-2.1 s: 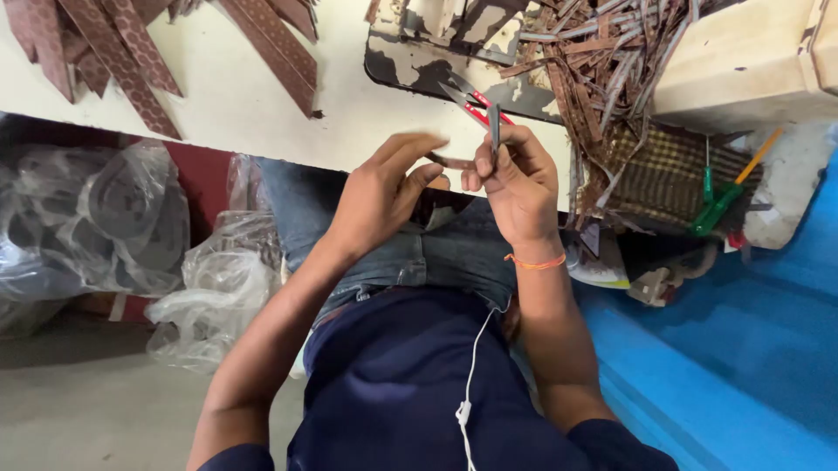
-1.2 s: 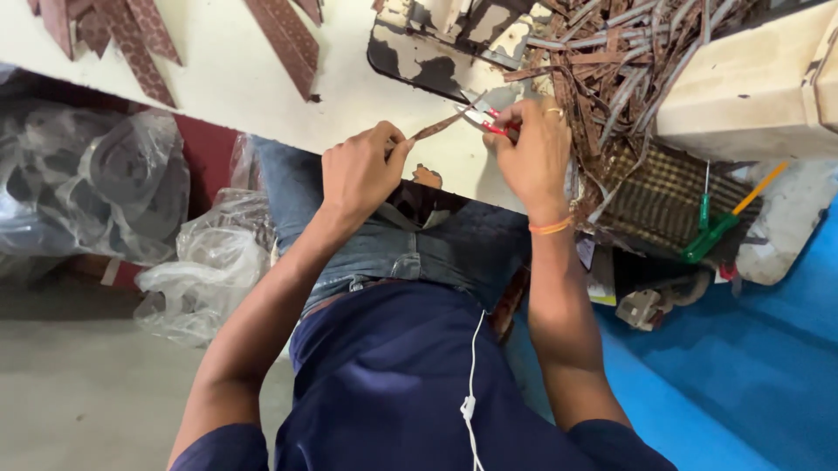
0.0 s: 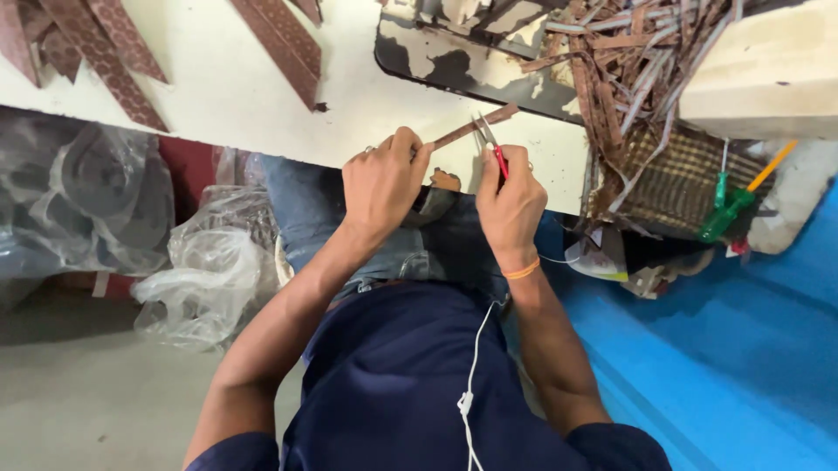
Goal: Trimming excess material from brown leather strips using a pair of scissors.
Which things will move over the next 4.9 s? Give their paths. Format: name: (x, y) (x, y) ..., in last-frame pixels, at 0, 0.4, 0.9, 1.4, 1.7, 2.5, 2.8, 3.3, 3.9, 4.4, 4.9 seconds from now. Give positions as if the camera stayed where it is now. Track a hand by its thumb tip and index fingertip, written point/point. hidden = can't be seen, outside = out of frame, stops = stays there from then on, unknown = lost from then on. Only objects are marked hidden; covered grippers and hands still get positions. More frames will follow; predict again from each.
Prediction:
red thread snips: (494, 147) (496, 156) (507, 148) (546, 134) (565, 127) stops
thin brown and grey strip: (458, 133) (462, 131) (463, 132) (466, 135) (460, 161) (494, 146) (517, 143) (526, 183) (557, 182) (524, 176) (494, 160)
V-shaped patterned leather strap: hidden hidden hidden hidden hidden outside outside (506, 212) (525, 177) (485, 188) (515, 211)
left hand: (429, 146)/(410, 151) (429, 146)/(410, 152) (429, 150)/(410, 153) (431, 150)/(412, 153) (442, 161)/(422, 164) outside outside (484, 187)/(486, 159) (497, 309)/(515, 304) (447, 169)/(455, 163) (495, 197)/(502, 179)
right hand: (481, 155)/(487, 157) (490, 156)/(499, 159) (493, 156)/(500, 160) (535, 141)/(543, 147) (485, 163)/(495, 129) (488, 148)/(470, 142) (507, 169)/(488, 162) (511, 193)/(494, 197) (541, 191)/(519, 200) (563, 181)/(537, 170) (509, 207)/(498, 185)

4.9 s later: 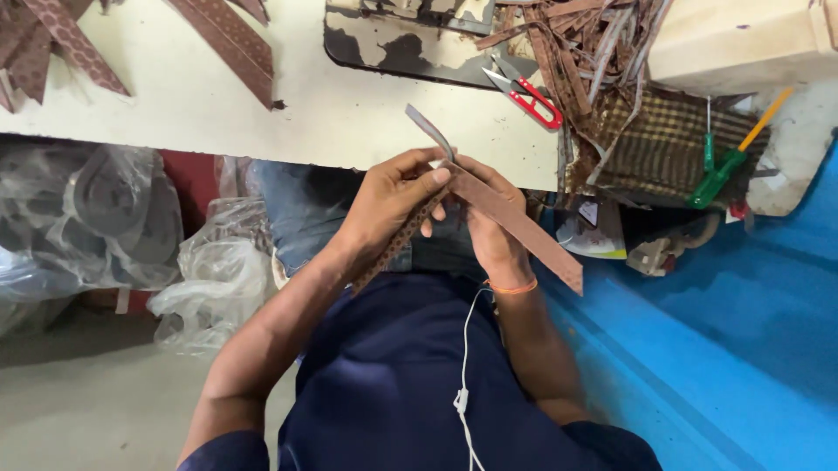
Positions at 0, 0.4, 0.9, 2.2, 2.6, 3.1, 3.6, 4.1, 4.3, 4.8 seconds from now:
thin brown and grey strip: (436, 136) (443, 139) (429, 160) (468, 174) (467, 175) (444, 111) (461, 41) (473, 46) (483, 67) outside
V-shaped patterned leather strap: (465, 186) (469, 197) (460, 163) (466, 235) (478, 237) (453, 167) (458, 111) (459, 109) (468, 124) (486, 38)
left hand: (440, 173)/(450, 156) (442, 171)/(450, 157) (427, 143)/(431, 124) (445, 211)/(445, 188) (451, 213)/(445, 203) (434, 160)/(422, 146) (447, 108)/(436, 77) (448, 110)/(429, 61) (446, 120)/(427, 73) (472, 20)/outside
right hand: (457, 182)/(447, 162) (459, 181)/(447, 170) (449, 214)/(437, 198) (464, 182)/(479, 168) (471, 158)/(493, 144) (454, 175)/(473, 131) (447, 134)/(465, 75) (446, 140)/(458, 85) (449, 144)/(443, 83) (478, 76)/outside

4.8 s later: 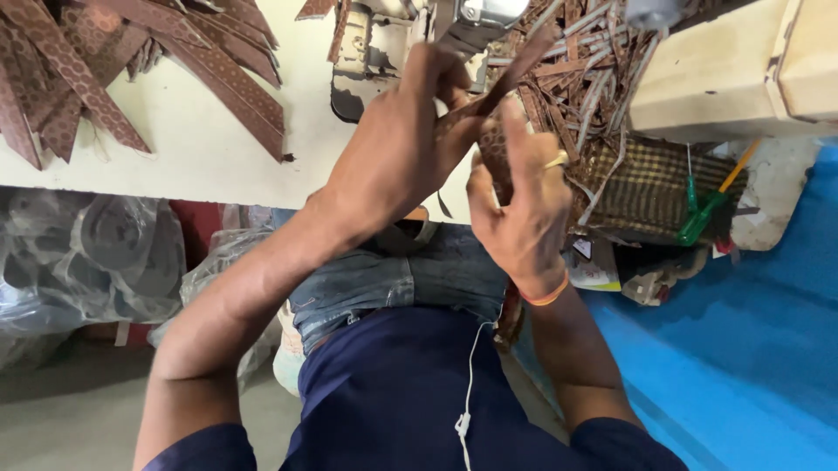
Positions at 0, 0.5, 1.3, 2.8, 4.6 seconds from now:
red thread snips: (522, 157) (522, 157) (522, 157) (522, 157) (456, 131)
thin brown and grey strip: (504, 85) (452, 75) (462, 74) outside outside
V-shaped patterned leather strap: (490, 137) (498, 48) (502, 41) (495, 23) (495, 29)
left hand: (477, 120)/(445, 73) (480, 11)/outside (480, 10)/outside (484, 75)/outside outside
right hand: (482, 164)/(507, 104) (487, 71)/outside (492, 66)/outside (619, 73)/(636, 57) (455, 146)/(466, 119)

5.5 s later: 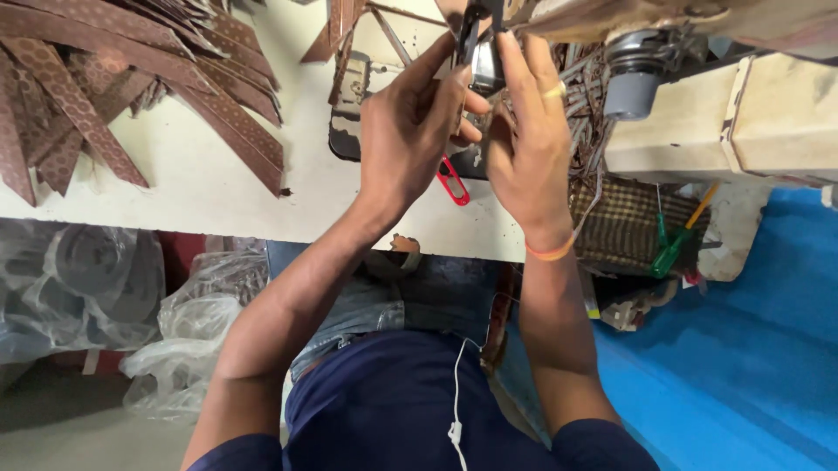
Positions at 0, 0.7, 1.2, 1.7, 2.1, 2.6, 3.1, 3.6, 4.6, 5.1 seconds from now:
red thread snips: (450, 179) (450, 179) (450, 179) (450, 179) (450, 179) (446, 174) (422, 234) (408, 240) (475, 213) (475, 213)
thin brown and grey strip: hidden hidden hidden hidden (424, 217) (409, 225) (416, 209) (406, 207) (401, 218) (416, 233)
left hand: (463, 77)/(456, 29) (446, 32)/(460, 26) (386, 20)/(393, 52) (477, 200)/(469, 170) (385, 200)/(383, 196) (375, 234)/(361, 237) (373, 227)/(358, 234) (371, 225)/(356, 233) (388, 276)/(382, 275) (54, 135)/(35, 148)

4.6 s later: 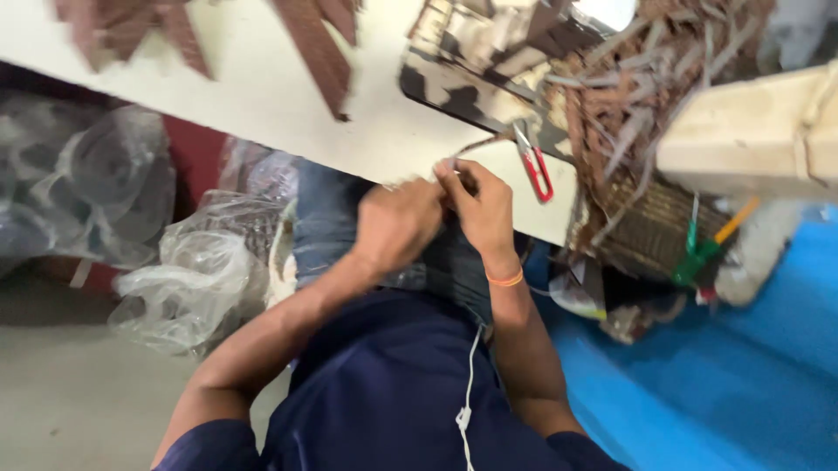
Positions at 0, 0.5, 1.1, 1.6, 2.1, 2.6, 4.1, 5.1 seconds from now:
thin brown and grey strip: (465, 150) (475, 170) (476, 176) (477, 182) (565, 187) (472, 242) (490, 151) (507, 219)
V-shaped patterned leather strap: hidden (186, 33) (462, 172) (475, 174) (449, 151) (471, 177) (518, 177) (514, 270)
left hand: (440, 207)/(434, 205) outside (436, 165)/(445, 172) (454, 171)/(453, 181) (415, 135)/(424, 149) (441, 167)/(449, 173) (490, 161)/(492, 151) (485, 228)/(501, 213)
right hand: (451, 171)/(458, 163) (473, 193)/(466, 182) (480, 210)/(510, 174) (504, 197)/(505, 201) (548, 201)/(550, 202) (477, 244)/(485, 241) (501, 222)/(517, 199) (517, 215)/(522, 206)

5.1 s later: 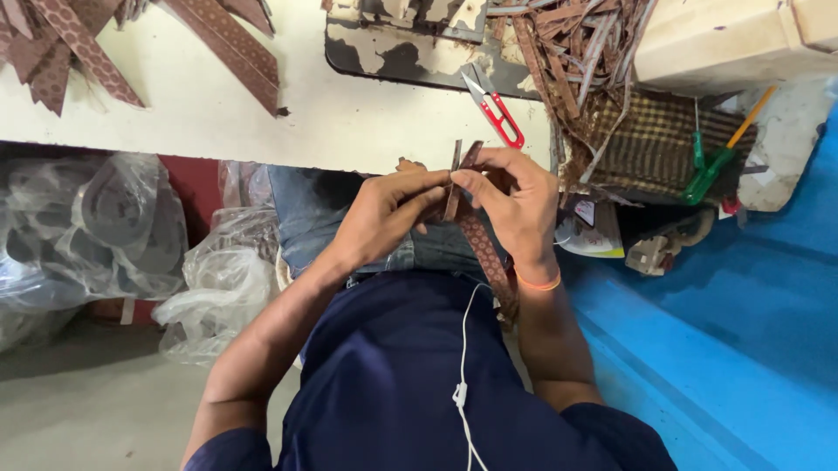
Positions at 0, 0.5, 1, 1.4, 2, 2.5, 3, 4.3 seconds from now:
thin brown and grey strip: (456, 181) (454, 167) (451, 171) (451, 170) (460, 159) (436, 129) (504, 28) outside
V-shaped patterned leather strap: (474, 233) (469, 227) (466, 222) (464, 217) (470, 212) (446, 184) (478, 106) outside
left hand: (437, 195)/(452, 175) (442, 206)/(443, 177) (438, 208)/(444, 184) (437, 197)/(436, 185) (450, 205)/(438, 188) (431, 174)/(419, 157) (461, 93)/(445, 54) outside
right hand: (461, 173)/(466, 162) (458, 179)/(462, 175) (456, 180)/(460, 170) (458, 172)/(472, 162) (469, 150)/(491, 147) (459, 166)/(450, 153) (467, 120)/(492, 53) outside

